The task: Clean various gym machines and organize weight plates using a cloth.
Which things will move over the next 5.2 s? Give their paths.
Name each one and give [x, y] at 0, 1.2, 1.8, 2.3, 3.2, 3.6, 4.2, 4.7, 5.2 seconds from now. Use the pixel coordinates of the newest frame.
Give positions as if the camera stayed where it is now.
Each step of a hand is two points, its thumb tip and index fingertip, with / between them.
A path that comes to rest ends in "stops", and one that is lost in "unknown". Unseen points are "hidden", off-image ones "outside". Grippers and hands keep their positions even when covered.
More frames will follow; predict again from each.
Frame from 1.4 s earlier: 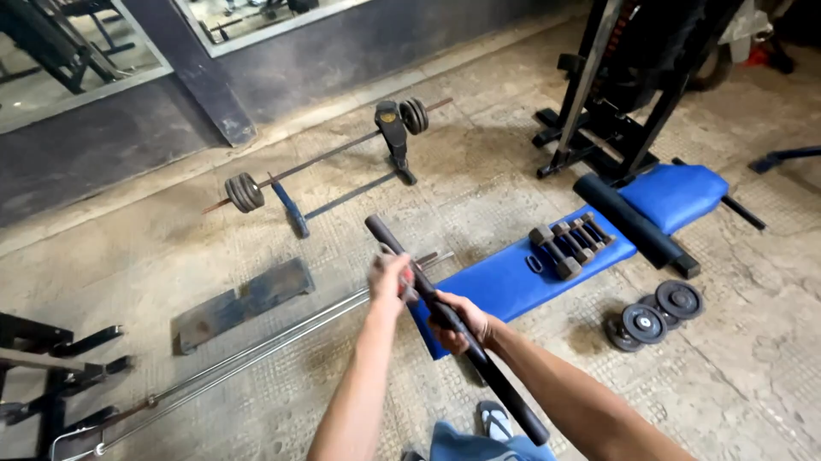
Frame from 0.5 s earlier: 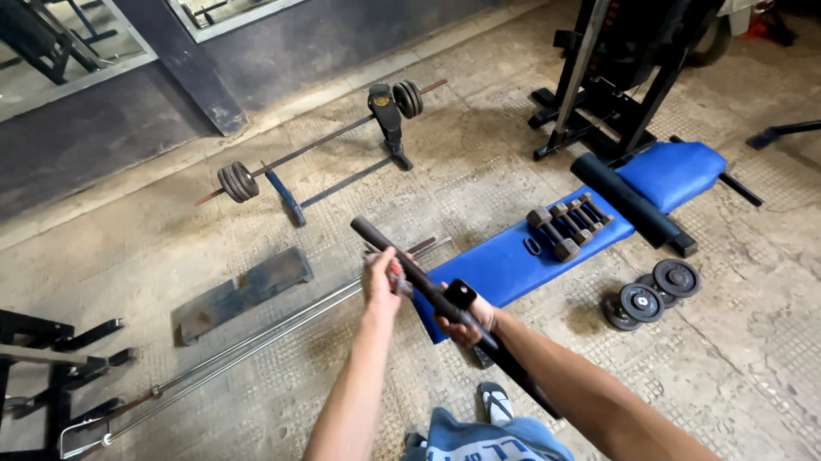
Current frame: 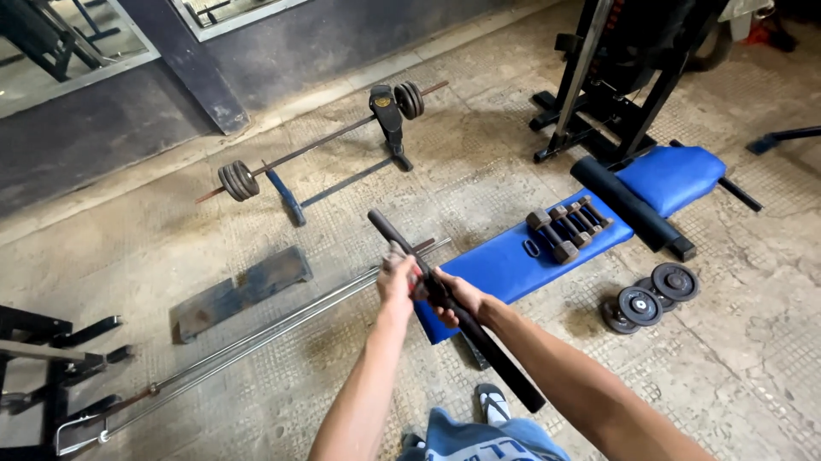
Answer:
black straight bar handle: [453, 307] [452, 309] [460, 333] [460, 320] [443, 306] [463, 299] [512, 279] [540, 270] [530, 257]
grey-brown cleaning cloth: [407, 271] [414, 285] [381, 270] [408, 280] [419, 267] [419, 282] [488, 312] [517, 303] [528, 280]
left hand: [411, 256]/[402, 249] [423, 269]/[416, 274] [377, 250]/[380, 257] [411, 260]/[406, 265] [425, 274]/[410, 252] [425, 263]/[424, 267] [503, 331]/[502, 316] [531, 318]/[528, 311] [543, 294]/[539, 282]
right hand: [436, 267]/[437, 304] [445, 272]/[436, 314] [451, 299]/[443, 343] [451, 285]/[438, 327] [427, 270]/[417, 277] [446, 270]/[448, 284] [515, 252]/[508, 265] [544, 241]/[533, 258] [528, 231]/[516, 250]

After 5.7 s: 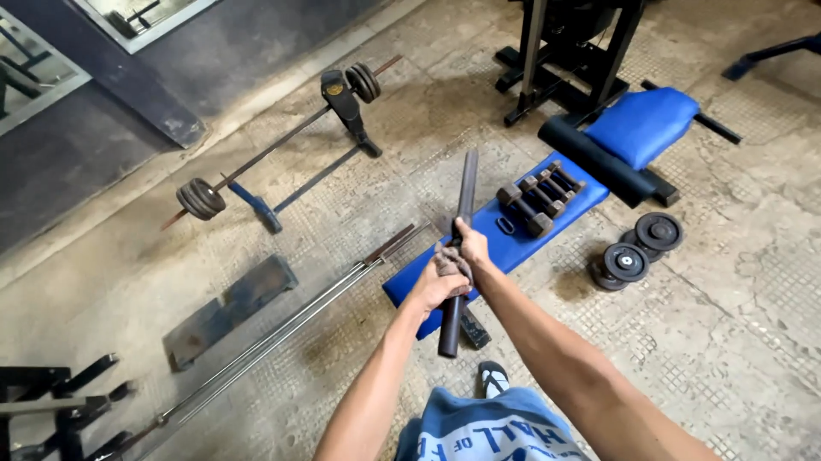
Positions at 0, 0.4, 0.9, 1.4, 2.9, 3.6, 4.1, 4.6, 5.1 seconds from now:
black straight bar handle: [459, 246] [486, 246] [494, 240] [486, 244] [500, 248] stops
grey-brown cleaning cloth: [452, 265] [468, 273] [475, 266] [419, 227] [480, 226] [487, 230] [485, 230] [507, 225] [600, 221]
left hand: [466, 277]/[460, 262] [482, 289]/[480, 283] [487, 288]/[484, 271] [434, 231]/[416, 221] [486, 255]/[477, 241] [493, 256]/[483, 246] [490, 252]/[472, 245] [517, 254]/[496, 238] [600, 263]/[580, 228]
right hand: [458, 217]/[452, 236] [495, 214]/[482, 230] [500, 209]/[486, 226] [483, 215]/[479, 232] [493, 248]/[496, 248] [510, 263]/[511, 244] [524, 263]/[530, 245] [545, 287]/[563, 265] [618, 270]/[656, 251]

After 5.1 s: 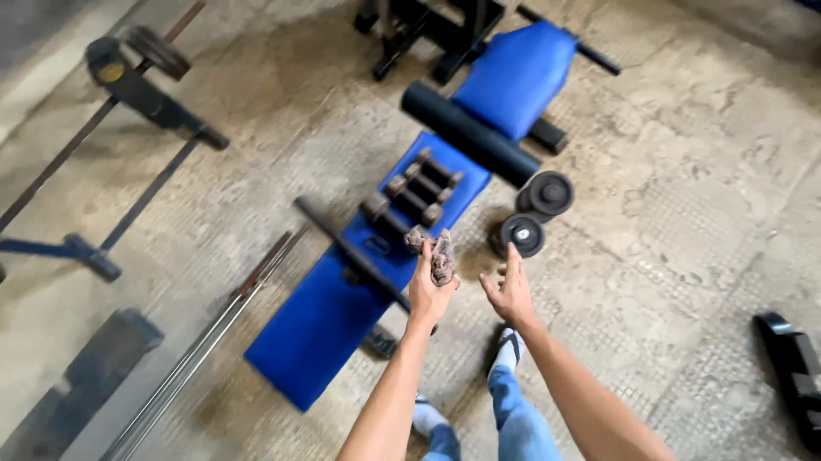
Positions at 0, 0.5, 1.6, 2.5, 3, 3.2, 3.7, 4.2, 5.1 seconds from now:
grey-brown cleaning cloth: [435, 254] [535, 205] [500, 94] [499, 44] stops
round plate dumbbell with silver hub: [518, 237] [518, 237] [518, 237] [518, 237] [537, 234] [537, 237] [560, 267] [528, 349] [349, 308]
left hand: [457, 279]/[427, 239] [560, 223]/[527, 188] [527, 125]/[497, 87] [551, 218]/[525, 206] [534, 233]/[505, 227] [534, 237]/[505, 234] [561, 269]/[526, 274] [530, 354]/[495, 363] [316, 322]/[308, 331]
right hand: [479, 276]/[513, 241] [578, 233]/[615, 209] [538, 144]/[567, 112] [560, 220]/[569, 193] [549, 232]/[551, 231] [553, 231]/[551, 231] [577, 254]/[575, 253] [543, 332]/[544, 331] [364, 289]/[366, 288]

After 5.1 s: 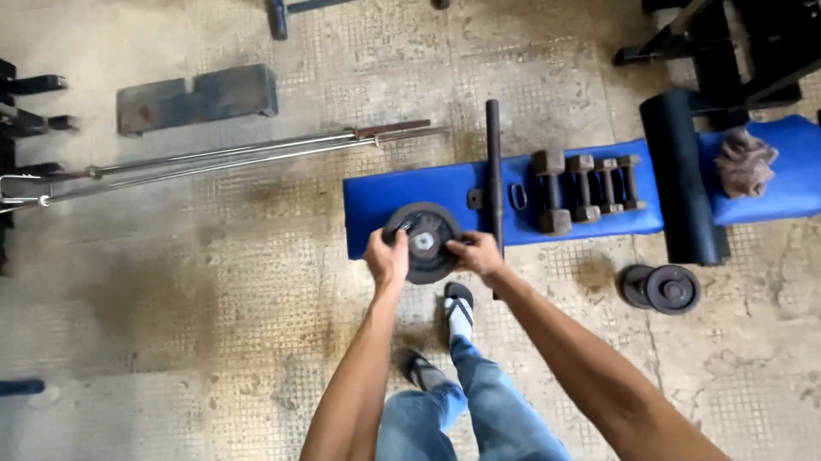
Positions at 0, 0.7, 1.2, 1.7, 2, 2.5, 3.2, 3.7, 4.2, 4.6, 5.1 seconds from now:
round plate dumbbell with silver hub: [423, 242] [442, 190] [439, 184] [447, 184] stops
round plate dumbbell with dark hub: [662, 288] [662, 288] [662, 288] [662, 288] [662, 288] [662, 288] [662, 288] [662, 288] [676, 300] [690, 325] [761, 351]
left hand: [401, 229]/[388, 228] [414, 169]/[411, 176] [425, 172]/[405, 150] [520, 218]/[508, 174] [603, 314]/[596, 264] [686, 415]/[682, 356] [696, 336]/[681, 297] [679, 303]/[662, 271] [670, 296]/[647, 277] [680, 319]/[651, 298] [746, 339]/[701, 317]
right hand: [450, 242]/[449, 242] [465, 188]/[462, 191] [473, 191]/[474, 188] [536, 257]/[562, 250] [605, 364]/[630, 366] [686, 448]/[712, 456] [712, 368]/[729, 372] [679, 325]/[695, 329] [673, 312]/[669, 310] [692, 338]/[687, 333] [758, 356]/[749, 350]

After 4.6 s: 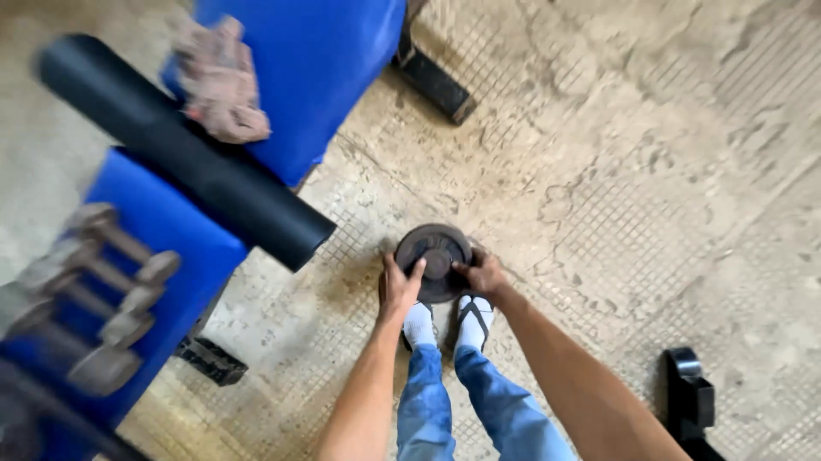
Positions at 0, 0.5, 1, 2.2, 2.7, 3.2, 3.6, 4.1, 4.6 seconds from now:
round plate dumbbell with dark hub: [435, 262] [396, 367] outside outside outside outside outside outside outside
left hand: [424, 261]/[392, 253] [372, 383]/[335, 367] outside outside outside outside outside outside outside
right hand: [455, 263]/[455, 253] [426, 359]/[427, 341] outside outside outside outside outside outside outside

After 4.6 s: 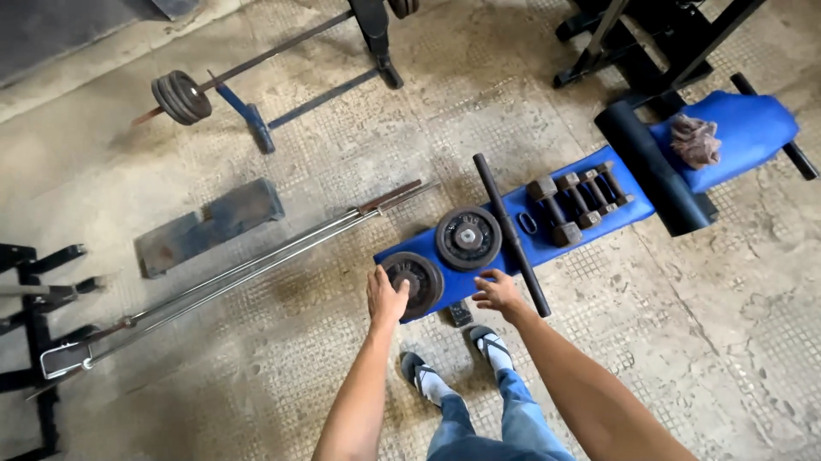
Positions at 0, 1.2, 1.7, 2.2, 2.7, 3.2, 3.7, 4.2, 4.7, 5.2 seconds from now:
round plate dumbbell with dark hub: [409, 284] [417, 304] [413, 313] [428, 341] [431, 339] [425, 356] [455, 361] [455, 361] hidden hidden
left hand: [408, 281]/[377, 263] [409, 301]/[387, 271] [411, 310]/[412, 292] [437, 325]/[437, 314] [444, 316]/[443, 308] [442, 308]/[445, 299] [501, 340]/[509, 298] [654, 397]/[657, 350] [787, 399]/[775, 347] outside/[820, 268]
right hand: [475, 278]/[478, 275] [429, 322]/[431, 319] [433, 331]/[431, 330] [453, 351]/[450, 354] [454, 347]/[452, 349] [456, 360]/[452, 362] [532, 398]/[526, 394] outside outside outside

